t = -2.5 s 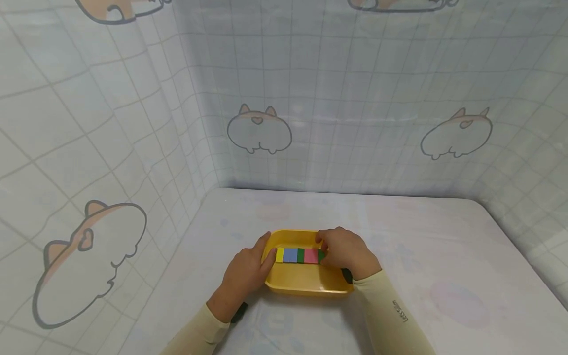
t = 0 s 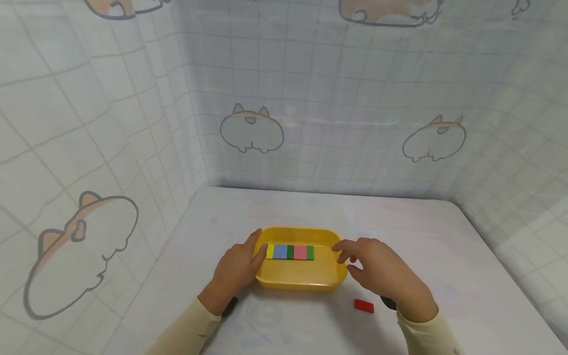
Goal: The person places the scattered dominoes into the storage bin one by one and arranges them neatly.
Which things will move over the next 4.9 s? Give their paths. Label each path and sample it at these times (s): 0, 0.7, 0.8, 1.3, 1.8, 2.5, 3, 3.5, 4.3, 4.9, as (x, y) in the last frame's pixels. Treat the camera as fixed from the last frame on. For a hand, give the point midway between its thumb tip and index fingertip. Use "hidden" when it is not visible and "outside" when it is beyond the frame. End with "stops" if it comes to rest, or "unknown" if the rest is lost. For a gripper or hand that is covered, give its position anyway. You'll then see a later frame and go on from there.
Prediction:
right hand: (335, 262) (353, 285) (355, 288) (357, 299) stops

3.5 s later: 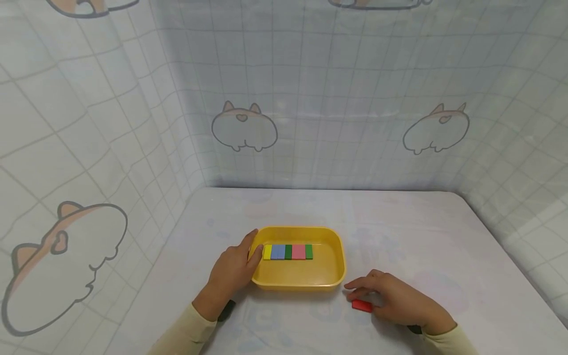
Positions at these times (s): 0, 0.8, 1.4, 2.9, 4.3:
red domino: (362, 306) (361, 303) (359, 301) (355, 298) (346, 248)
right hand: (353, 301) (353, 300) (351, 300) (348, 297) (344, 252)

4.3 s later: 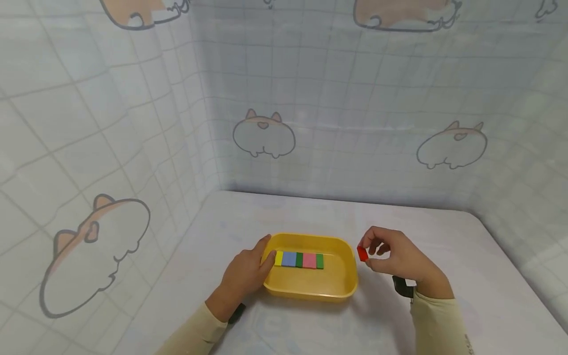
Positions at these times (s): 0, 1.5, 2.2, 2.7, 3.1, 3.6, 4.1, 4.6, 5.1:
red domino: (362, 253) (319, 212) (307, 243) (320, 259) (325, 258) stops
right hand: (360, 258) (312, 216) (299, 246) (311, 258) (316, 257) (317, 258) (316, 258) stops

